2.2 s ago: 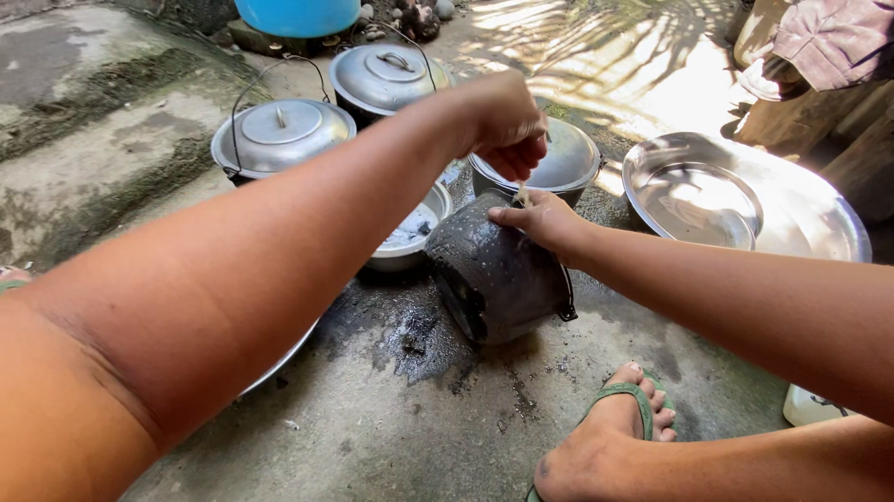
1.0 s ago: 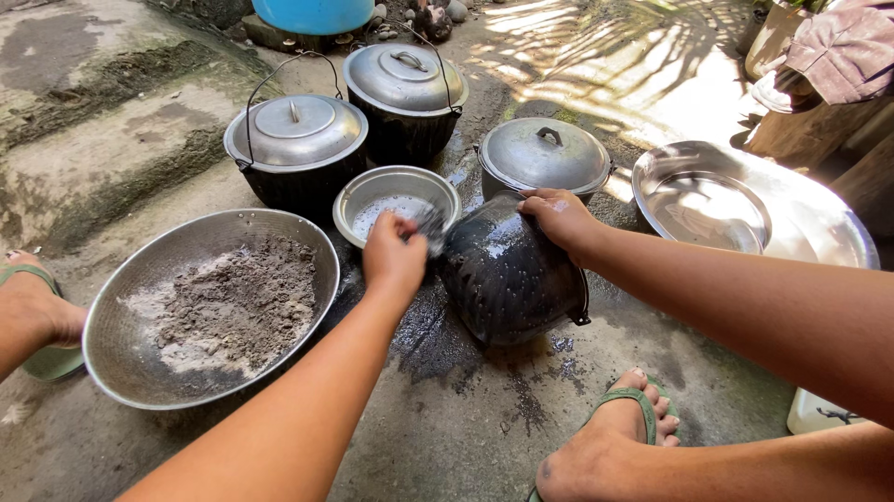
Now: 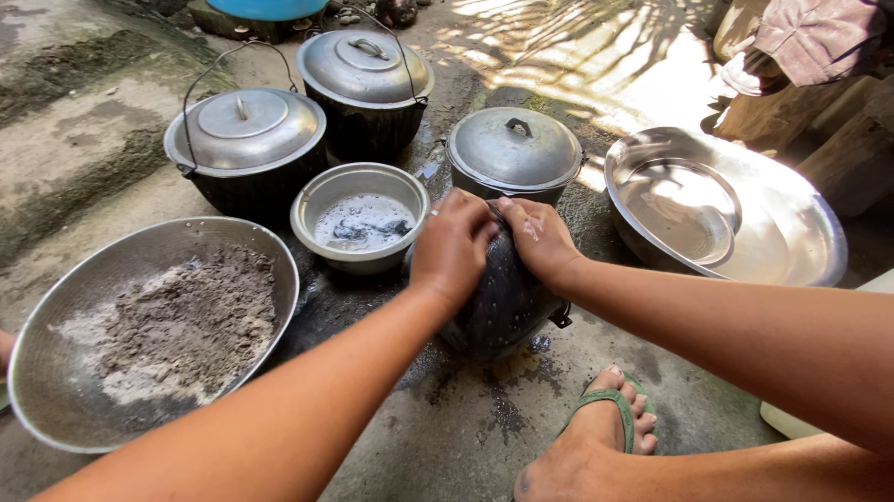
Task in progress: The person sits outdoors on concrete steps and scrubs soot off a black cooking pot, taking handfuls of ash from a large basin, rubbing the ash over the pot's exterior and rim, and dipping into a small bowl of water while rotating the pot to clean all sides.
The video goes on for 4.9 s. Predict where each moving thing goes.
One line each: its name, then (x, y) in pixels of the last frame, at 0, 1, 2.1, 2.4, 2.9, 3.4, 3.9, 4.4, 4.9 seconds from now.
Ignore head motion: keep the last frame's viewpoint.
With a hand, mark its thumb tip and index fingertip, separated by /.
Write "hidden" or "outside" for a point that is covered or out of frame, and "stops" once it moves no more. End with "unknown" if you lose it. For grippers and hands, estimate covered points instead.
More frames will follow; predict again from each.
steel wool scrubber: (493, 216) hidden hidden hidden hidden hidden hidden hidden (460, 244)
left hand: (490, 231)/(483, 226) (512, 251)/(515, 227) (504, 220)/(500, 211) (470, 187)/(466, 187) (468, 185)/(461, 187) (475, 191)/(469, 190) (492, 218)/(489, 207) (491, 251)/(488, 241) (460, 250)/(453, 248)
right hand: (504, 200)/(491, 214) (511, 197)/(487, 204) (513, 198)/(498, 201) (511, 204)/(496, 202) (505, 202)/(490, 202) (509, 203)/(494, 202) (509, 199)/(497, 211) (498, 191)/(492, 188) (488, 197)/(483, 192)

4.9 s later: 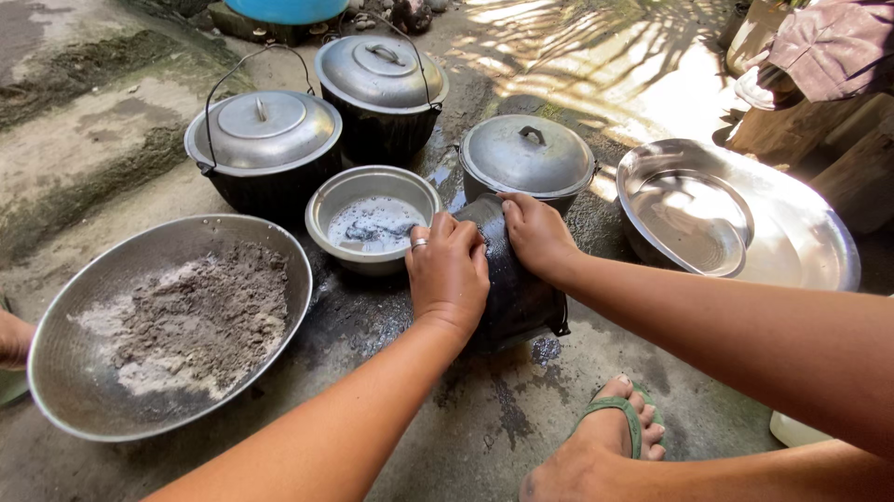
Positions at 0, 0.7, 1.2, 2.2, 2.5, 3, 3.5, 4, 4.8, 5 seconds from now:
left hand: (476, 250)/(470, 247) (458, 234)/(451, 238) (471, 245)/(465, 243) (473, 251)/(468, 250) (432, 209)/(431, 209) (469, 234)/(460, 233) (503, 280)/(499, 272) (504, 255)/(501, 249) (521, 273)/(524, 262) (492, 195)/(483, 191)

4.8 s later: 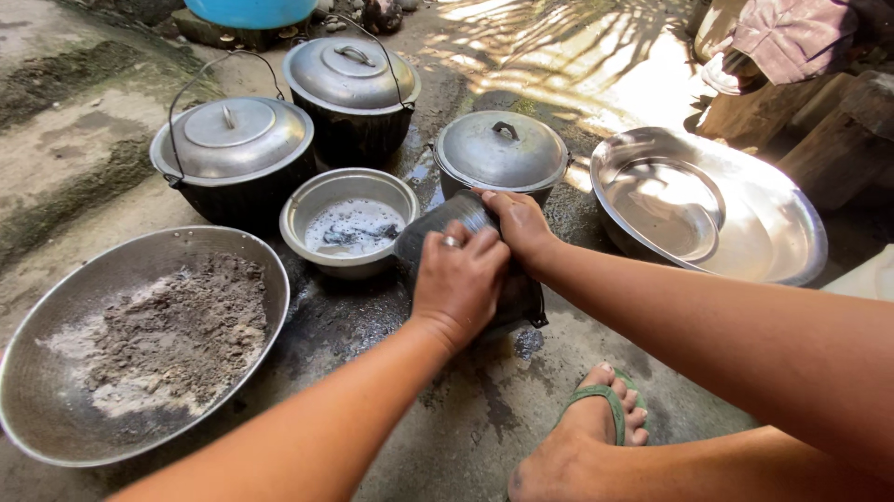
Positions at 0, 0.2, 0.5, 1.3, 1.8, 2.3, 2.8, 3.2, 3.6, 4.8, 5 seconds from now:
soot-blackened lidless cooking pot: (472, 271) (474, 274) (475, 271) (475, 276) (497, 301) (474, 276) (472, 276) (471, 283) stops
left hand: (497, 272)/(499, 261) (466, 196)/(457, 192) (488, 235)/(486, 221) (494, 267)/(493, 256) (449, 258)/(442, 260) (493, 259)/(491, 243) (492, 246)/(493, 233) (474, 207)/(470, 205) (464, 196)/(454, 195) (479, 212)/(469, 210) (465, 201)/(455, 203)
right hand: (490, 195)/(473, 194) (487, 194)/(470, 194) (490, 196)/(471, 194) (489, 201)/(476, 200) (482, 225)/(471, 217) (483, 202)/(466, 195) (498, 196)/(483, 199) (505, 188)/(484, 209) (504, 188)/(483, 203) (504, 190)/(495, 230) (499, 208)/(494, 222)

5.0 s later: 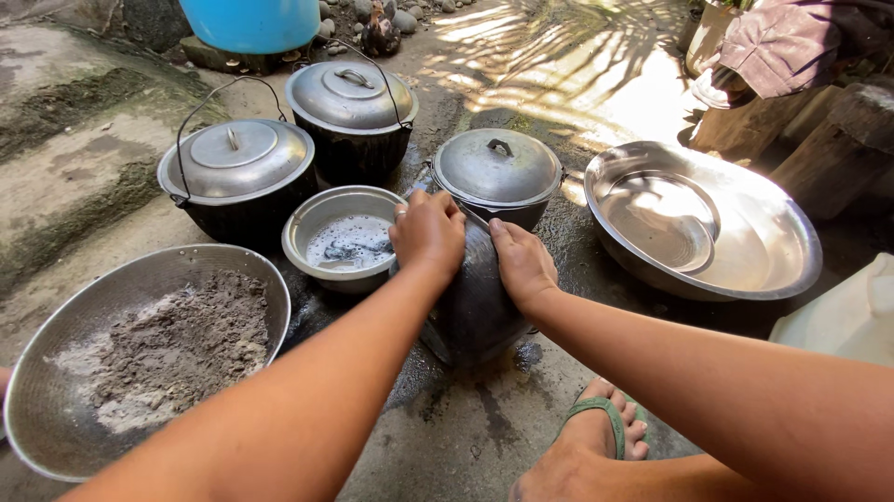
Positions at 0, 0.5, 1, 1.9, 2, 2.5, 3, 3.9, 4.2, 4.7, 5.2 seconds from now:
soot-blackened lidless cooking pot: (472, 293) (469, 282) (465, 282) (480, 312) (473, 313) (464, 318) (423, 325) (427, 318) (432, 296) (405, 319) (417, 311)
steel wool scrubber: hidden hidden hidden (470, 286) (461, 286) (450, 282) (422, 300) (436, 272) (461, 235) (416, 271) (469, 242)
left hand: (463, 213)/(454, 215) (434, 224)/(426, 226) (431, 248)/(428, 248) (468, 278)/(454, 258) (460, 267)/(426, 250) (435, 250)/(425, 251) (396, 253)/(394, 271) (419, 241)/(418, 261) (414, 253)/(414, 272) (391, 248)/(386, 268) (389, 248)/(385, 276)
right hand: (496, 219)/(492, 232) (486, 216)/(489, 220) (485, 220)/(487, 220) (478, 217)/(473, 241) (464, 236)/(453, 238) (458, 290)/(440, 245) (414, 341)/(421, 283) (433, 283)/(429, 265) (450, 241)/(448, 225) (415, 274)/(413, 260) (452, 245)/(452, 240)

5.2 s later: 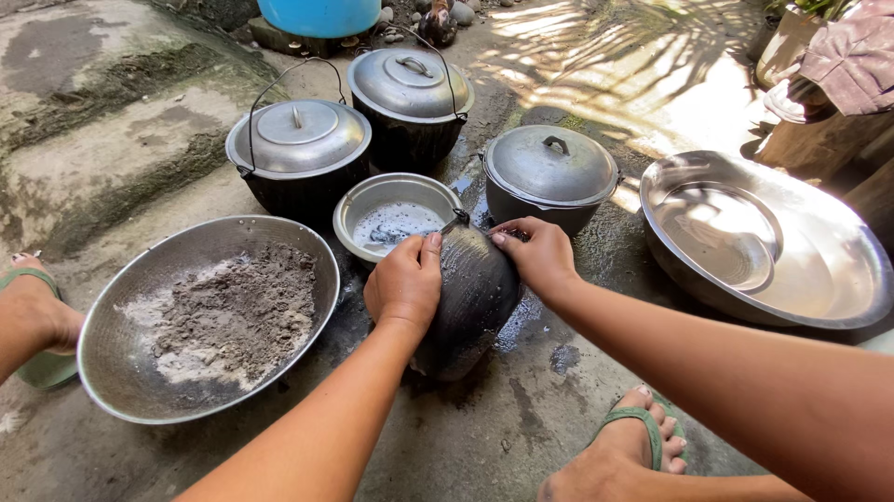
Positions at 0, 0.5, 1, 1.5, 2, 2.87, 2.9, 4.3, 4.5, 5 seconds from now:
soot-blackened lidless cooking pot: (457, 301) (457, 302) (447, 304) (444, 299) (445, 299) (442, 299) (440, 298) (443, 306) (456, 283) (452, 299)
steel wool scrubber: (514, 237) (514, 246) (520, 258) (500, 262) (488, 254) (475, 261) (477, 254) hidden (483, 235) hidden
left hand: (435, 235)/(427, 264) (435, 236)/(426, 265) (433, 234)/(425, 258) (429, 238)/(437, 219) (429, 240)/(444, 222) (429, 235)/(440, 216) (429, 235)/(440, 216) (430, 234)/(421, 235) (418, 247)/(415, 258) (426, 247)/(424, 261)
right hand: (497, 238)/(496, 234) (498, 242)/(498, 241) (502, 254)/(504, 251) (487, 265)/(485, 257) (481, 258)/(476, 249) (471, 261)/(463, 251) (472, 253)/(466, 244) (454, 272)/(440, 261) (475, 234)/(465, 226) (459, 226)/(456, 218)

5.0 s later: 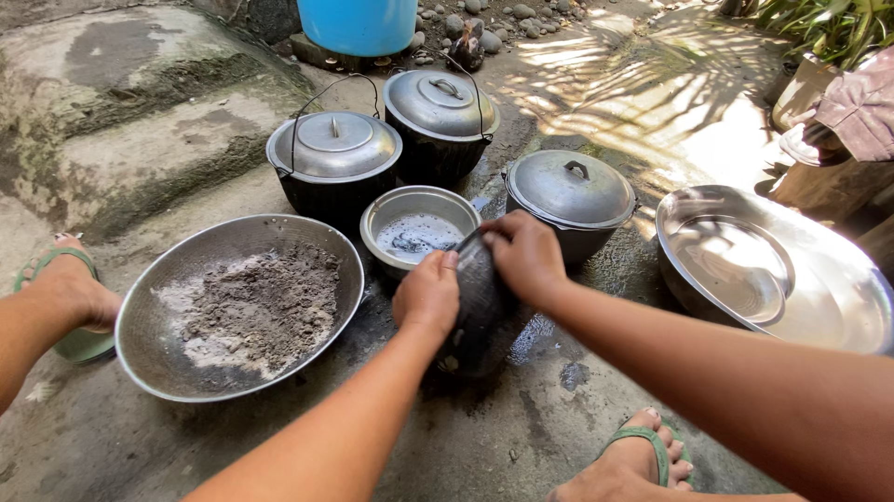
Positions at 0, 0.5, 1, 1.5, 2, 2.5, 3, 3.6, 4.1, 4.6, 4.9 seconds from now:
soot-blackened lidless cooking pot: (475, 304) (481, 299) (475, 304) (484, 299) (481, 299) (470, 297) (478, 297) (489, 296) (484, 292) (492, 288) (485, 292)
steel wool scrubber: hidden hidden hidden hidden (519, 247) (493, 271) (521, 261) (548, 252) (523, 271) (561, 252) (532, 280)
left hand: (454, 252)/(451, 266) (446, 250)/(445, 262) (447, 252)/(447, 264) (448, 251)/(447, 267) (448, 253)/(448, 266) (448, 263)/(465, 224) (451, 262)/(469, 230) (455, 255)/(457, 228) (461, 248)/(465, 232) stops
right hand: (487, 235)/(484, 227) (490, 225)/(488, 219) (466, 266)/(462, 258) (494, 228)/(494, 222) (501, 242)/(500, 235) (489, 272)/(481, 261) (517, 241)/(512, 237) (532, 245)/(550, 219) (509, 272)/(512, 258) (546, 254)/(548, 253) (516, 277)/(520, 272)

